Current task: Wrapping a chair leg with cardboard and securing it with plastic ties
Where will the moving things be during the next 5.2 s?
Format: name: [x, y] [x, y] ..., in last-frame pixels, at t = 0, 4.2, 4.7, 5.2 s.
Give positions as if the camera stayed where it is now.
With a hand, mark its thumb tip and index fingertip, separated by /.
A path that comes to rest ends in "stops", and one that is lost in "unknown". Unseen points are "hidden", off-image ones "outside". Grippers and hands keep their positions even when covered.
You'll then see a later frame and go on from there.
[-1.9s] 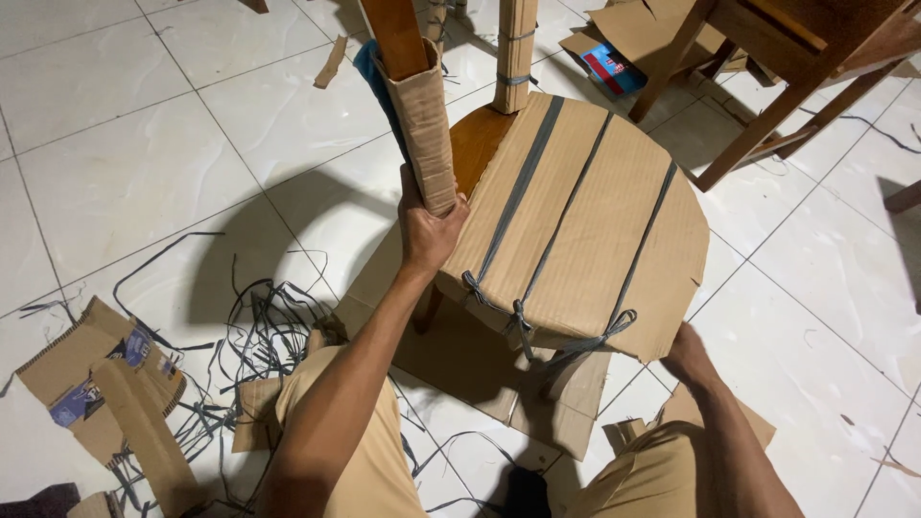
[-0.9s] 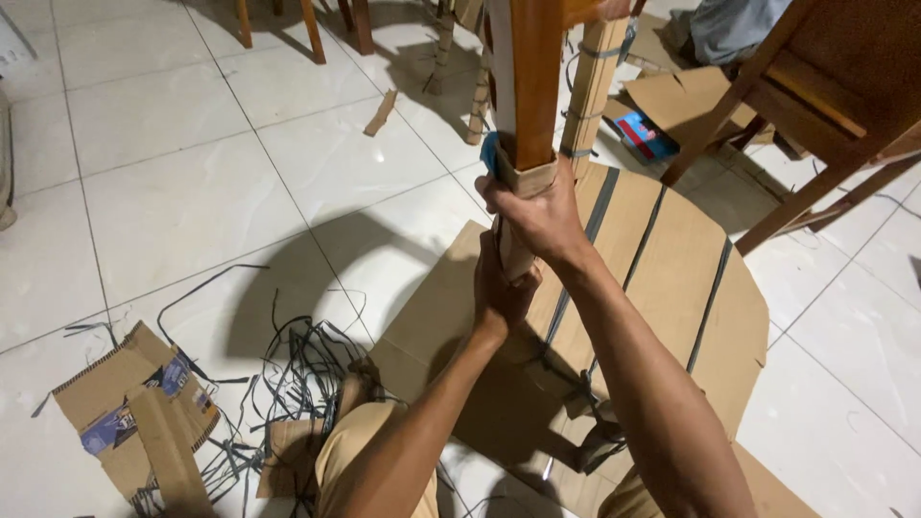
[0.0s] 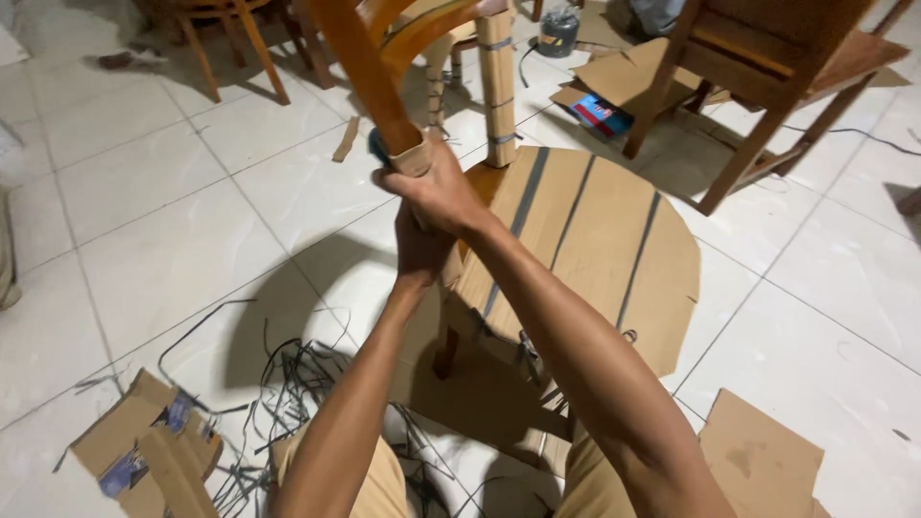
folded cardboard sleeve: [419, 184] hidden hidden [527, 239]
dark plastic tie: hidden [178, 316] [265, 428] [222, 311]
left hand: [471, 232]/[448, 195] [147, 312]/[150, 302] [276, 458]/[281, 452] [211, 294]/[214, 285]

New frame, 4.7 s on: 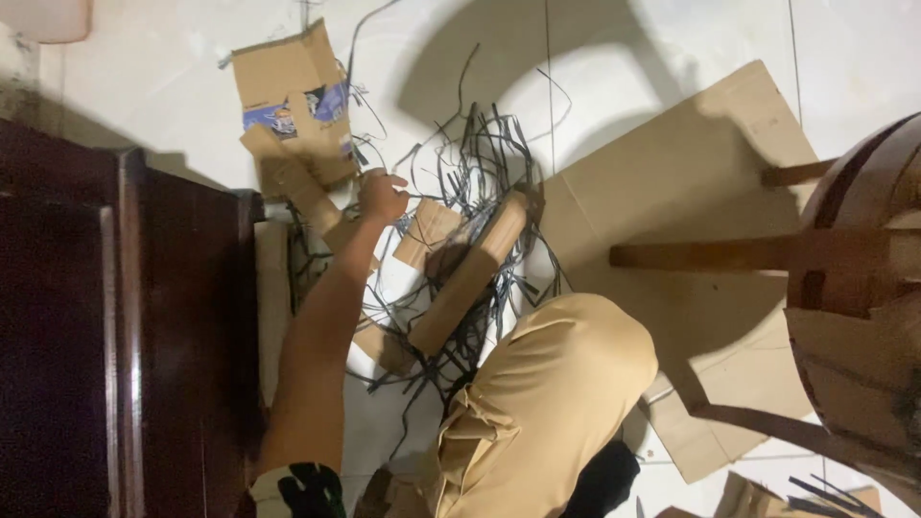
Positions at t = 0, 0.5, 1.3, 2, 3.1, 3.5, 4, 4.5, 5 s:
dark plastic tie: [404, 158] [489, 19] outside hidden outside outside outside hidden outside
left hand: [402, 194]/[407, 191] outside outside outside outside outside unknown

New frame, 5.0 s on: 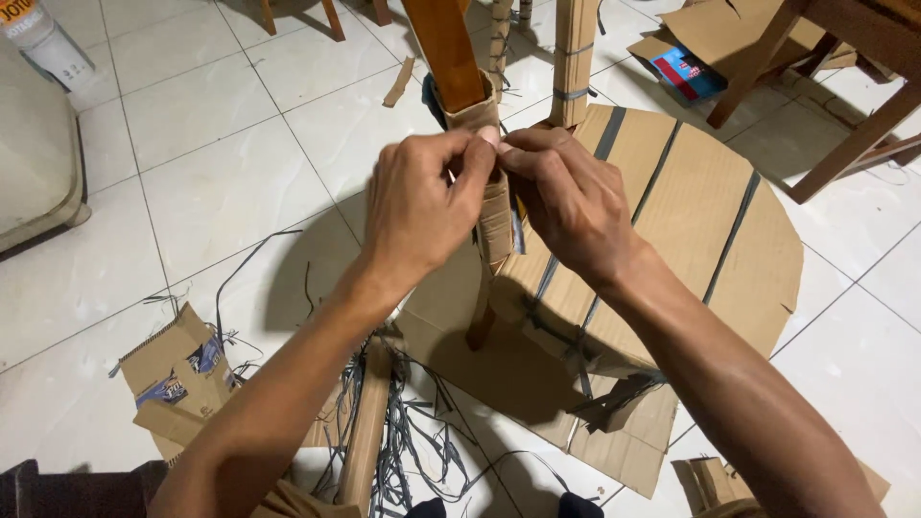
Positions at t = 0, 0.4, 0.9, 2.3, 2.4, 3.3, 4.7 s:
dark plastic tie: [507, 158] [491, 137] [490, 125] [468, 132] [466, 122] [499, 120] [493, 126]
left hand: [487, 142]/[488, 183] [475, 139]/[488, 139] [445, 165]/[442, 161] [483, 163]/[485, 157] [485, 151]/[482, 146] [473, 128]/[463, 124] [472, 105]/[464, 120]
right hand: [506, 154]/[502, 157] [516, 131]/[507, 132] [519, 89]/[517, 105] [485, 140]/[478, 135] [486, 144]/[478, 134] [492, 137]/[485, 148] [501, 134]/[504, 127]

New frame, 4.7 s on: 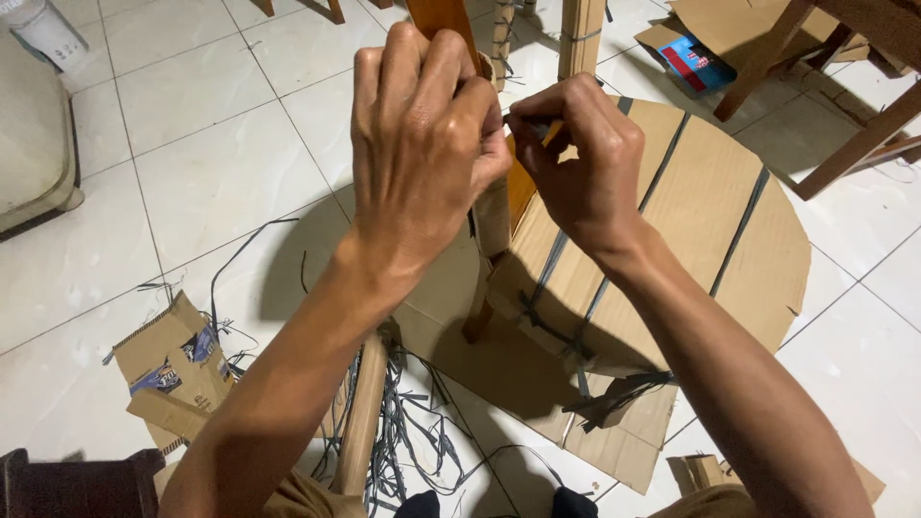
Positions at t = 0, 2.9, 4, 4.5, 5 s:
folded cardboard sleeve: [491, 201] [487, 198] [505, 185] [501, 213] [497, 238]
dark plastic tie: [507, 118] [465, 131] stops
dark plastic tie: hidden hidden hidden [337, 365] [307, 337]
right hand: [515, 127]/[519, 120] [496, 172]/[519, 136] [498, 209]/[521, 191] unknown

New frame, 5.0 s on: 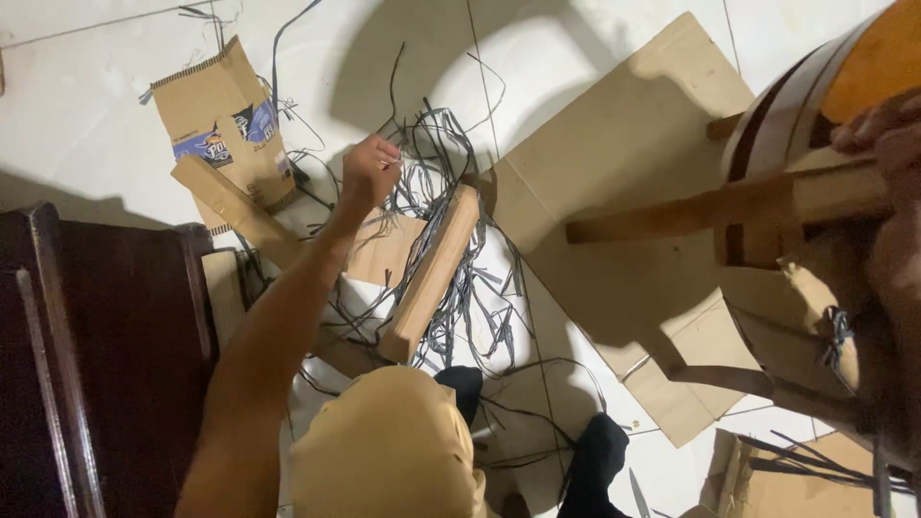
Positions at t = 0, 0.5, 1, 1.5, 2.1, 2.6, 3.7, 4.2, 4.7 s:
folded cardboard sleeve: [856, 187] [911, 160] outside outside outside stops
dark plastic tie: [399, 158] [414, 136] [480, 72] [779, 17] outside outside outside outside outside
left hand: [397, 167]/[395, 156] [410, 146]/[407, 130] [462, 65]/[474, 45] outside outside outside outside [916, 142]/[876, 144] [867, 57]/outside
right hand: [892, 147]/[885, 138] [871, 142]/[834, 148] [878, 132]/outside outside outside outside outside [885, 331]/outside outside

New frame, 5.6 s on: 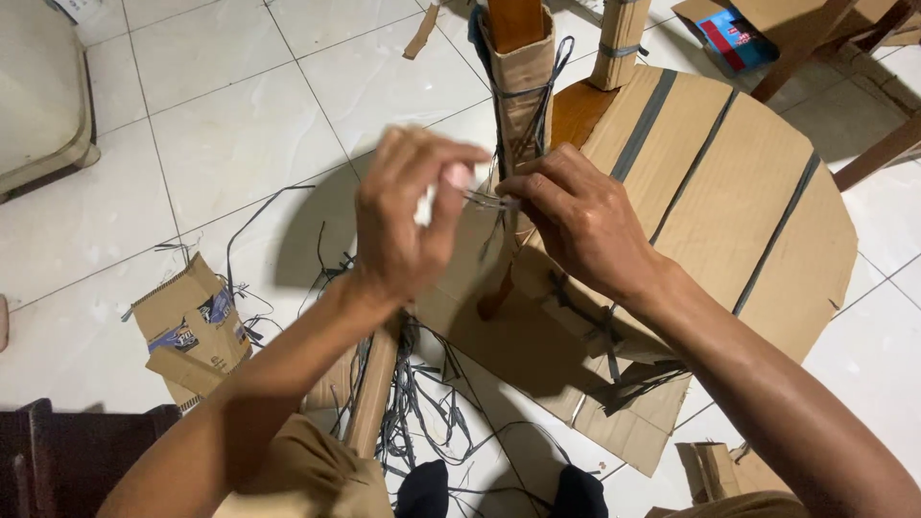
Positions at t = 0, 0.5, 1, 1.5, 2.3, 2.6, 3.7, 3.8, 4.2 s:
dark plastic tie: [486, 199] [522, 180] [522, 175] [503, 159] [511, 175] [518, 176] [557, 154] [558, 154] [554, 164]
left hand: [455, 169]/[483, 165] [511, 182]/[504, 188] [515, 171]/[521, 184] [444, 135]/[456, 148] [493, 197]/[497, 200] [509, 181]/[518, 176] [500, 164]/[512, 149] [504, 169]/[515, 152] [514, 174]/[520, 165]
right hand: [517, 188]/[506, 189] [531, 171]/[532, 180] [532, 180]/[536, 187] [578, 132]/[573, 146] [520, 161]/[530, 153] [529, 174]/[515, 160] [539, 157]/[534, 150] [538, 157]/[531, 149] [535, 162]/[556, 157]

